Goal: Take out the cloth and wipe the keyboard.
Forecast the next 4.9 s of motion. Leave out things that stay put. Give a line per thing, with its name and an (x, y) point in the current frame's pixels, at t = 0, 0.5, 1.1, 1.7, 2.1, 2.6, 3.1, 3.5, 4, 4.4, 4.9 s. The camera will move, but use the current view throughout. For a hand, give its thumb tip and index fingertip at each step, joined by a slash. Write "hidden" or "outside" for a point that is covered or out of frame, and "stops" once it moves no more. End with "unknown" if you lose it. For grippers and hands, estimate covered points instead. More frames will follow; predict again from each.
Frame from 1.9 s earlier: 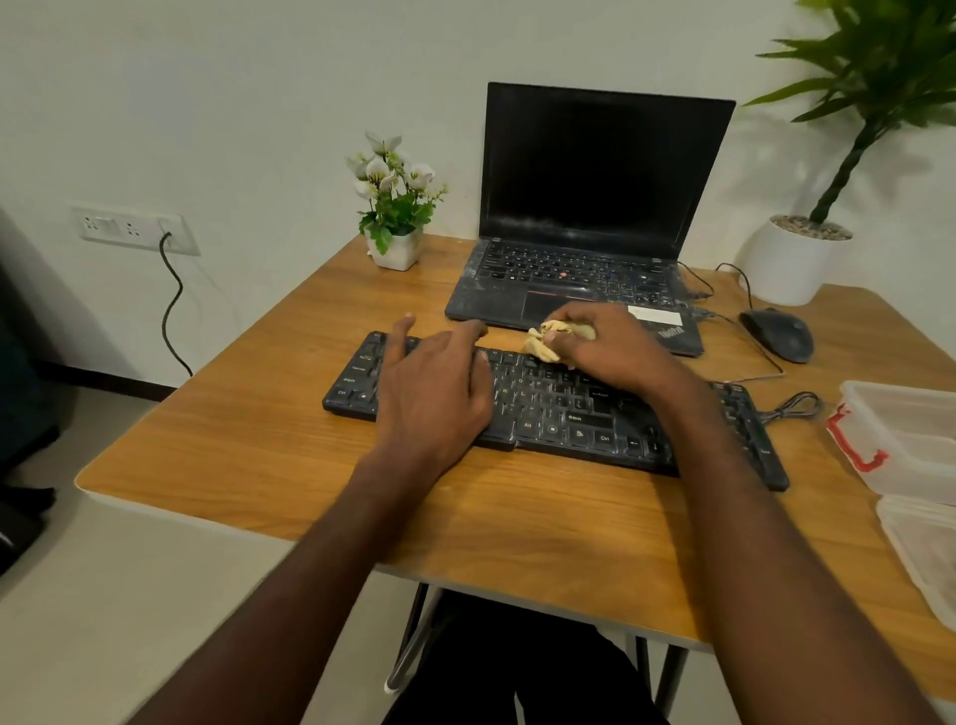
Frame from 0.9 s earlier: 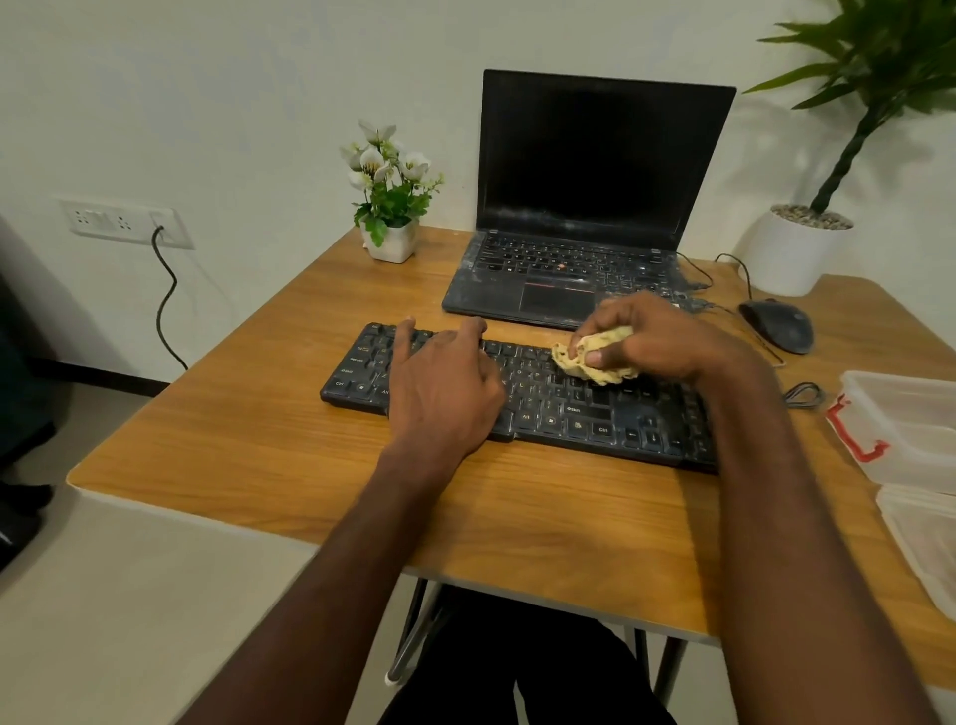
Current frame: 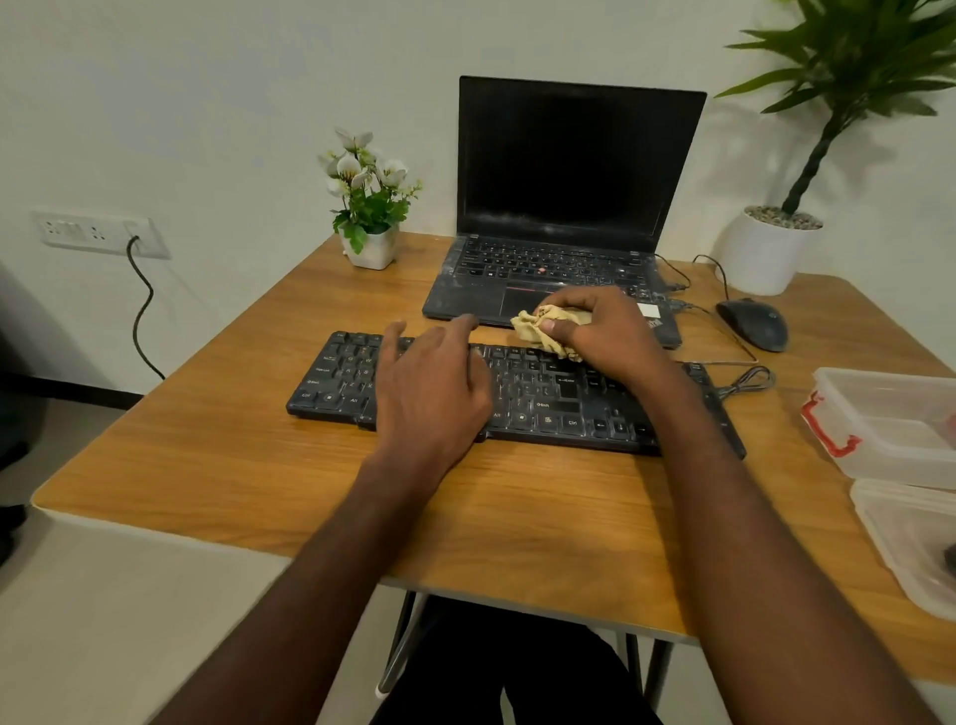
yellow cloth: (548, 329) (562, 329) (558, 363) (579, 336) (599, 310) (606, 357) (602, 352) (617, 355) (615, 353) (579, 348) (579, 358)
left hand: (477, 348)/(469, 317) (492, 351)/(481, 333) (483, 353)/(477, 337) (482, 351)/(476, 328) (553, 363)/(541, 350) (545, 362)/(537, 354) (542, 362)/(533, 349) stops
right hand: (545, 319)/(536, 301) (562, 318)/(543, 315) (559, 354)/(537, 360) (588, 328)/(560, 324) (579, 274)/(587, 288) (621, 355)/(594, 345) (616, 351)/(587, 343) (626, 355)/(605, 344) (629, 348)/(611, 332) (585, 357)/(574, 338) (599, 354)/(570, 343)

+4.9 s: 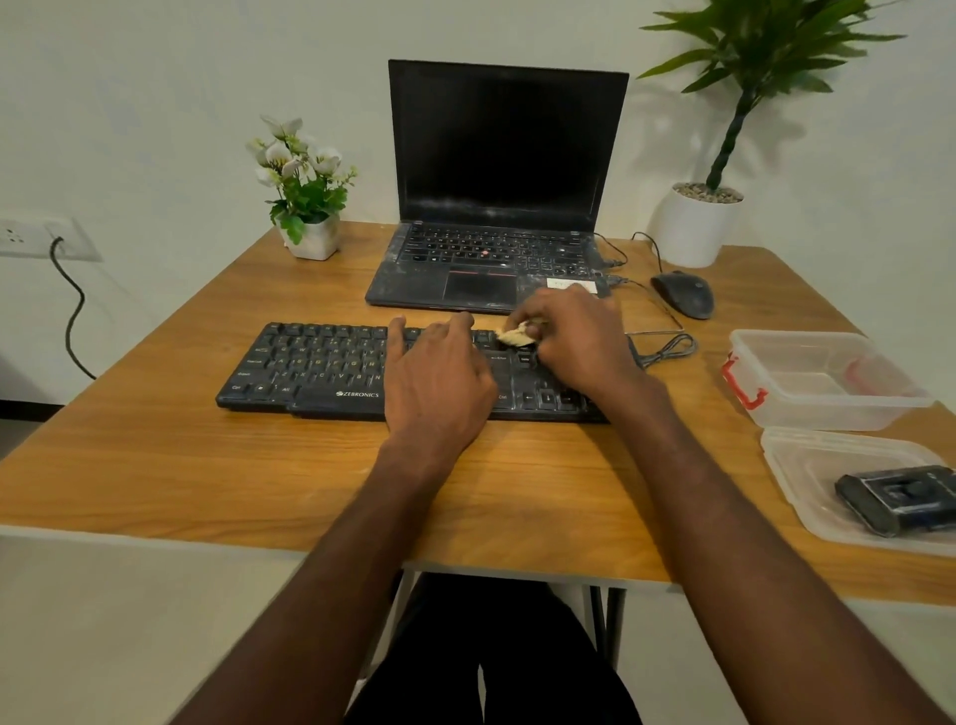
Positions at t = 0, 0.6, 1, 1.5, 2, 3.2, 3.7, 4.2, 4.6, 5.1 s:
yellow cloth: (517, 335) (557, 329) (567, 328) (545, 331) (601, 317) (613, 334) (617, 295) (533, 299) (367, 320) (270, 320)
left hand: (472, 341)/(468, 323) (507, 352)/(507, 332) (501, 353)/(501, 336) (502, 353)/(494, 336) (504, 352)/(495, 345) (510, 349)/(493, 342) (512, 346)/(497, 338) (293, 321)/(273, 288) (294, 371)/(250, 292) (292, 398)/(253, 294)
right hand: (535, 330)/(507, 321) (569, 325)/(546, 321) (571, 329)/(554, 298) (547, 332)/(531, 319) (613, 310)/(600, 299) (631, 311)/(618, 314) (630, 296)/(624, 272) (545, 291)/(527, 273) (345, 280)/(358, 290) (262, 329)/(253, 303)

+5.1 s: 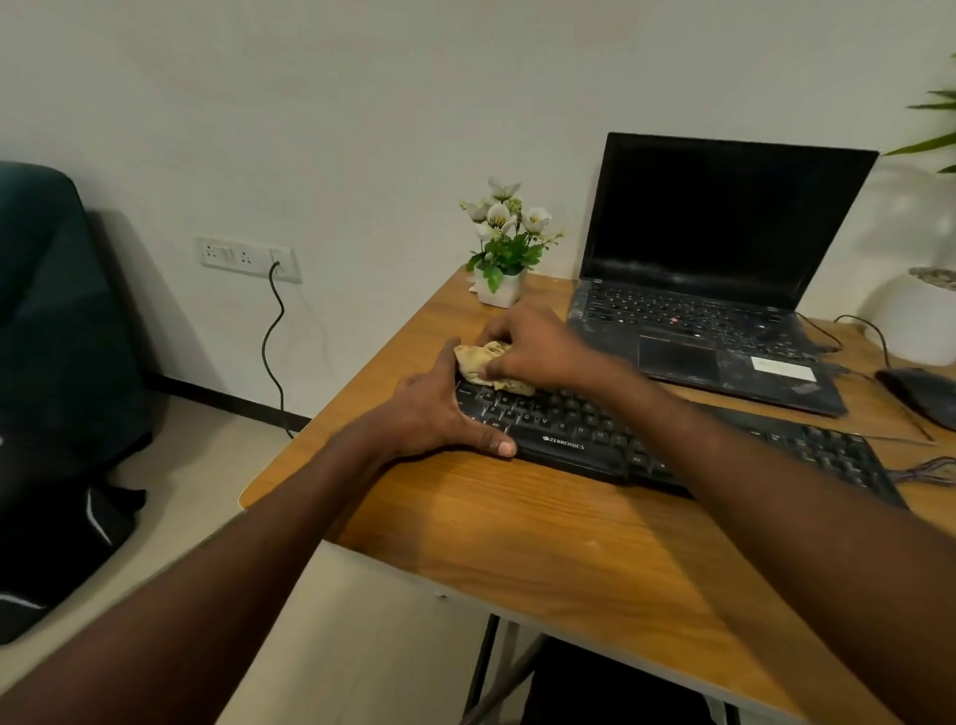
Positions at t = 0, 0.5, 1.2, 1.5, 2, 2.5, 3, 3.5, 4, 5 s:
yellow cloth: (487, 366) (513, 380) (487, 362) (508, 372) (552, 383) (556, 392) (582, 394) (548, 374) (562, 369) (588, 397)
left hand: (515, 449)/(469, 339) (518, 448)/(469, 336) (521, 449)/(470, 336) (516, 466)/(477, 340) (520, 464)/(482, 345) stops
right hand: (481, 375)/(474, 348) (508, 396)/(492, 372) (494, 373)/(483, 347) (521, 384)/(502, 368) (563, 396)/(544, 376) (559, 402)/(542, 383) (574, 393)/(555, 377) (562, 386)/(544, 360) (588, 380)/(563, 360) (594, 411)/(575, 387)

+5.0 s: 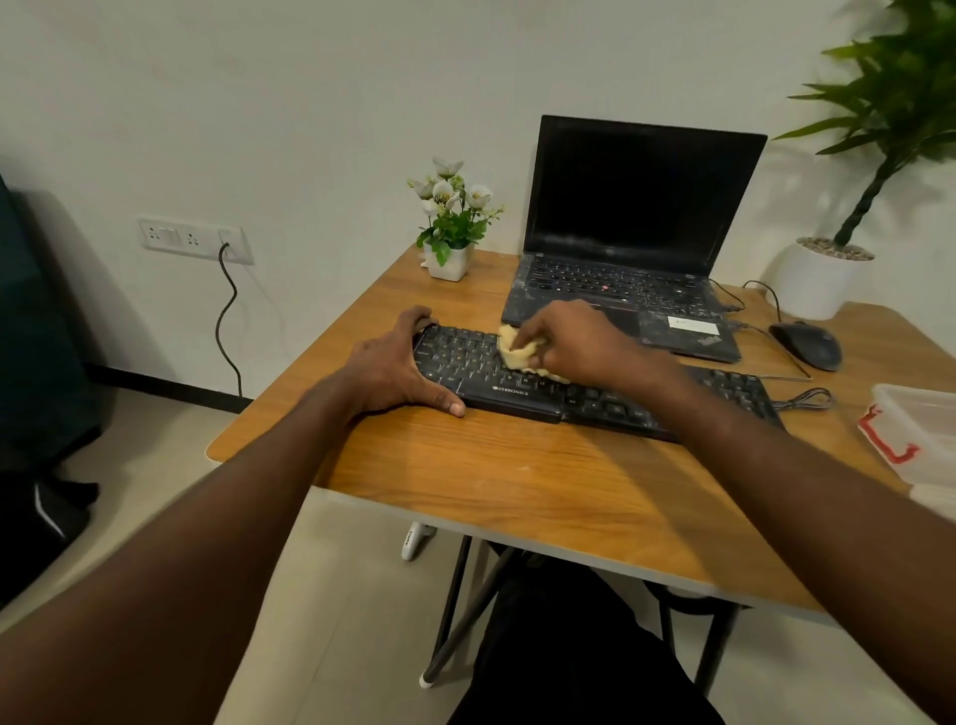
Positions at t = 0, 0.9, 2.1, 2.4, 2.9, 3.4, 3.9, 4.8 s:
yellow cloth: (523, 351) (545, 348) (602, 348) (560, 353) (589, 359) (623, 364) (640, 353) (645, 380)
left hand: (471, 407)/(435, 312) (511, 354)/(515, 348) (517, 349)/(520, 350) (515, 351)/(519, 353) (516, 349)/(519, 351) (516, 348)/(518, 349) (522, 344)/(518, 350) (581, 368)/(578, 356)
right hand: (528, 362)/(512, 343) (538, 343)/(530, 324) (606, 348)/(599, 333) (557, 362)/(548, 340) (588, 367)/(576, 348) (634, 368)/(612, 358) (647, 359)/(630, 342) (666, 392)/(642, 387)

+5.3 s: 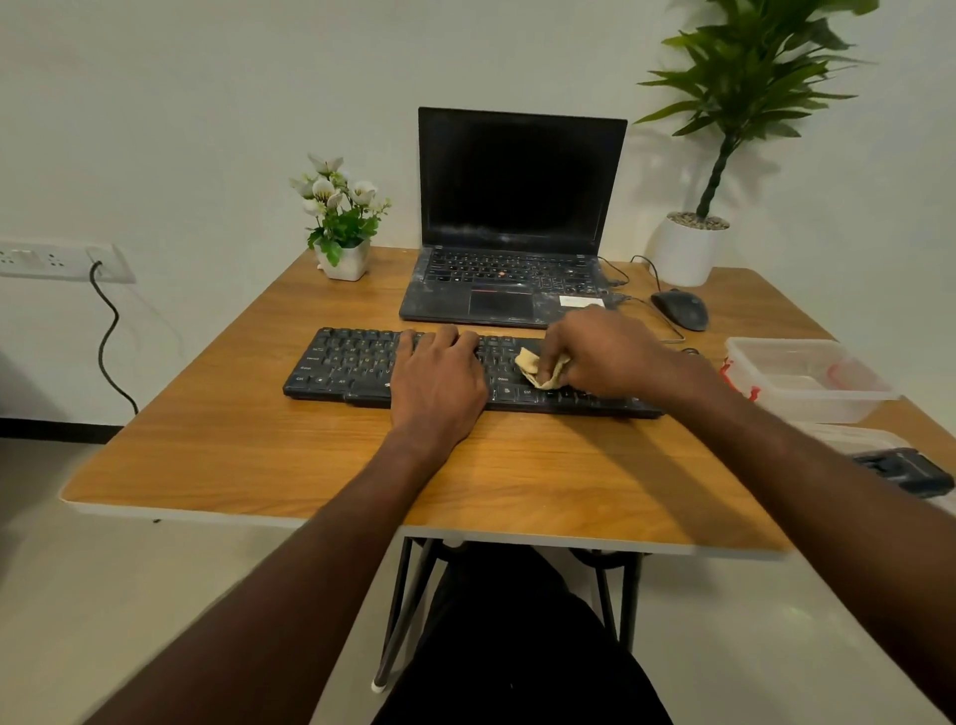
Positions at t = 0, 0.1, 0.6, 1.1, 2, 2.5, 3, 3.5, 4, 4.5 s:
yellow cloth: (539, 368) (543, 344) (557, 336) (537, 345) (582, 365) (581, 329) (593, 340) (596, 369) (629, 351) (616, 349)
left hand: (472, 353)/(471, 343) (472, 354)/(471, 343) (509, 365)/(503, 339) (507, 363)/(499, 343) (505, 365)/(497, 345) (532, 358)/(505, 348) (540, 362)/(523, 350) stops
right hand: (554, 372)/(536, 370) (555, 347)/(539, 338) (566, 340)/(552, 330) (544, 352)/(532, 337) (578, 360)/(563, 356) (586, 325)/(574, 305) (602, 337)/(586, 326) (597, 371)/(578, 365) (627, 325)/(627, 316) (637, 347)/(624, 333)

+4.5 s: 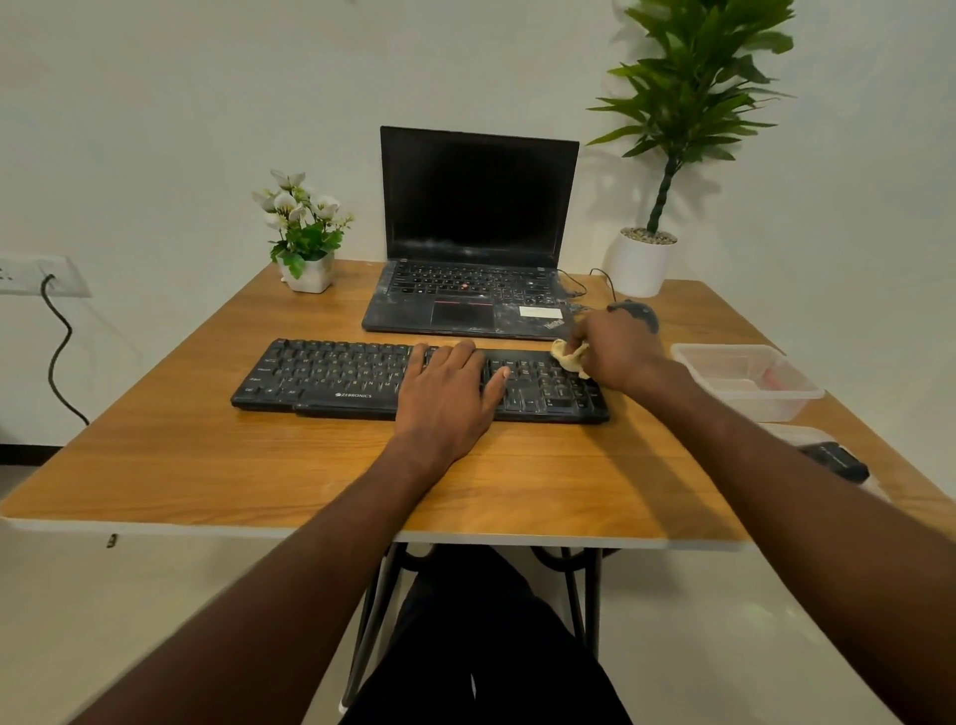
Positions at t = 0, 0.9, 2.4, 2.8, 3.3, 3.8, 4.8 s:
yellow cloth: (569, 356) (559, 357) (555, 376) (581, 363) (570, 389) (567, 392) (536, 390)
right hand: (588, 354)/(576, 340) (577, 357)/(561, 345) (572, 368)/(567, 366) (598, 370)/(588, 354) (589, 400)/(578, 383) (586, 416)/(565, 391) (550, 409)/(531, 383)

